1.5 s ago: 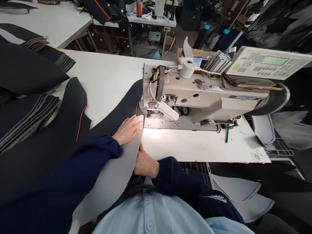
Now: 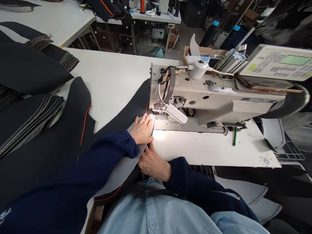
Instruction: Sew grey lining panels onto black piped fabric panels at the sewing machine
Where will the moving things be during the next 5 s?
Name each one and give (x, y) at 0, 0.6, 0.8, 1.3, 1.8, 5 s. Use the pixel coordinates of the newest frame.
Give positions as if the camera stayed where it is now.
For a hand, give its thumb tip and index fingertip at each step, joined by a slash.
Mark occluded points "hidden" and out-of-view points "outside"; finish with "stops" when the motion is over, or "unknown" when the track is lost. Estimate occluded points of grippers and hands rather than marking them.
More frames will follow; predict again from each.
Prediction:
black fabric panel with orange piping: (117, 125) (117, 125) (118, 123) (120, 118) (123, 110) (118, 106)
grey lining panel: (122, 170) (128, 153) (129, 145) (133, 130) (137, 123) (139, 118)
left hand: (150, 135)/(152, 121) (146, 139)/(151, 130) (146, 139)/(150, 135) (146, 134)/(151, 131) (146, 133)/(150, 130) (136, 165)/(150, 142)
right hand: (138, 162)/(136, 155) (138, 168)/(137, 157) (141, 162)/(140, 154) (140, 162)/(139, 152) (137, 164)/(133, 156) (135, 150)/(135, 141)

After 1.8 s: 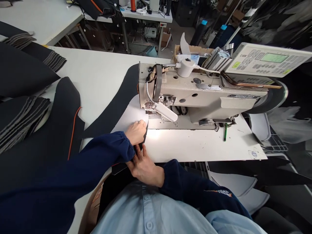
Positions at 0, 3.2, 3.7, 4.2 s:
black fabric panel with orange piping: (115, 110) (108, 107) (113, 102) (115, 97)
grey lining panel: (129, 124) (130, 118) (131, 113) (131, 107)
left hand: (139, 133)/(143, 129) (125, 165)/(140, 142) (136, 133)/(140, 130) (140, 129)/(139, 134)
right hand: (131, 165)/(126, 157) (128, 150)/(128, 142) (131, 149)/(131, 142) (133, 144)/(132, 141)

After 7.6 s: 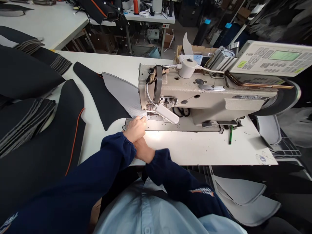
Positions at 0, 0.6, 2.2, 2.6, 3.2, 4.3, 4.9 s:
black fabric panel with orange piping: (102, 101) (101, 98) (99, 121) (95, 123) (113, 101) (116, 100) (116, 100)
grey lining panel: (128, 98) (128, 96) (125, 139) (124, 144) (128, 144) (130, 134) (129, 135)
left hand: (145, 127)/(148, 120) (146, 122)/(148, 120) (86, 177)/(96, 189) unknown
right hand: (124, 143)/(124, 137) (161, 151)/(155, 144) (147, 150)/(140, 146) (145, 160)/(137, 155) (148, 139)/(143, 131) (149, 147)/(147, 145) (152, 136)/(149, 134)

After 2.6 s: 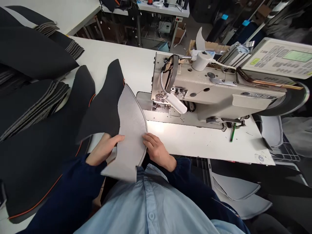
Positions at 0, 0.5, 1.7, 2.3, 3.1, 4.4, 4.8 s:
black fabric panel with orange piping: (106, 107) (125, 87) (129, 86) stops
grey lining panel: (131, 130) (135, 130) (139, 120) (136, 122) (137, 119) stops
right hand: (149, 146)/(142, 141) (153, 128)/(149, 120) (154, 135)/(152, 133) (157, 126)/(154, 124) (151, 128)/(148, 126) (152, 124)/(150, 124) (150, 127)/(150, 129)

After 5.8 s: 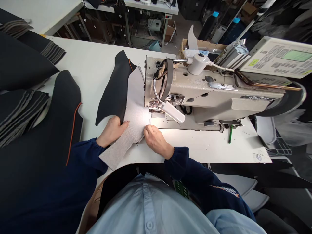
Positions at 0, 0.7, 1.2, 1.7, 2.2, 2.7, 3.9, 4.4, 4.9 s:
black fabric panel with orange piping: (116, 90) (114, 89) (112, 87) (110, 87) (109, 91) (95, 101) (263, 173) hidden hidden
grey lining panel: (135, 116) (135, 111) (134, 104) (134, 104) (137, 105) (129, 117) (239, 182) hidden hidden
black fabric panel with orange piping: (43, 140) (43, 140) (43, 140) (43, 140) (43, 140) (43, 140) (43, 140) (43, 140) (54, 149)
left hand: (128, 121)/(118, 126) (130, 119)/(120, 123) (130, 115)/(123, 119) (130, 115)/(125, 120) (133, 117)/(131, 117) (125, 126)/(125, 129) (159, 182)/(160, 172) (125, 173)/(129, 158) (92, 156)/(93, 152)
right hand: (146, 133)/(145, 134) (146, 129)/(145, 131) (147, 122)/(146, 123) (147, 123)/(147, 124) (151, 123)/(148, 123) (151, 125)/(150, 117) (241, 188)/(242, 188) unknown

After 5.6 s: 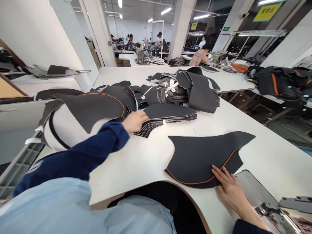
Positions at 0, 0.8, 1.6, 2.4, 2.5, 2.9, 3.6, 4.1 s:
black fabric panel with orange piping: (205, 156) (203, 152) (189, 153) (205, 160) (206, 160) (207, 159) (212, 160) (221, 165)
grey lining panel: (163, 111) (161, 111) (187, 167) (182, 186) (182, 186) (182, 185) (187, 187) (194, 194)
left hand: (140, 126)/(147, 122) (157, 113)/(157, 106) (198, 158)/(206, 152) (229, 197)/(239, 196) (230, 198)/(240, 196) (228, 195)/(237, 196) (234, 200)/(246, 201) (246, 209)/(259, 211)
right hand: (217, 182)/(207, 168) (201, 178)/(195, 161) (191, 190)/(192, 179) (193, 201)/(195, 196) (193, 201)/(195, 196) (195, 200)/(196, 198) (199, 203)/(200, 198) (210, 211)/(209, 205)

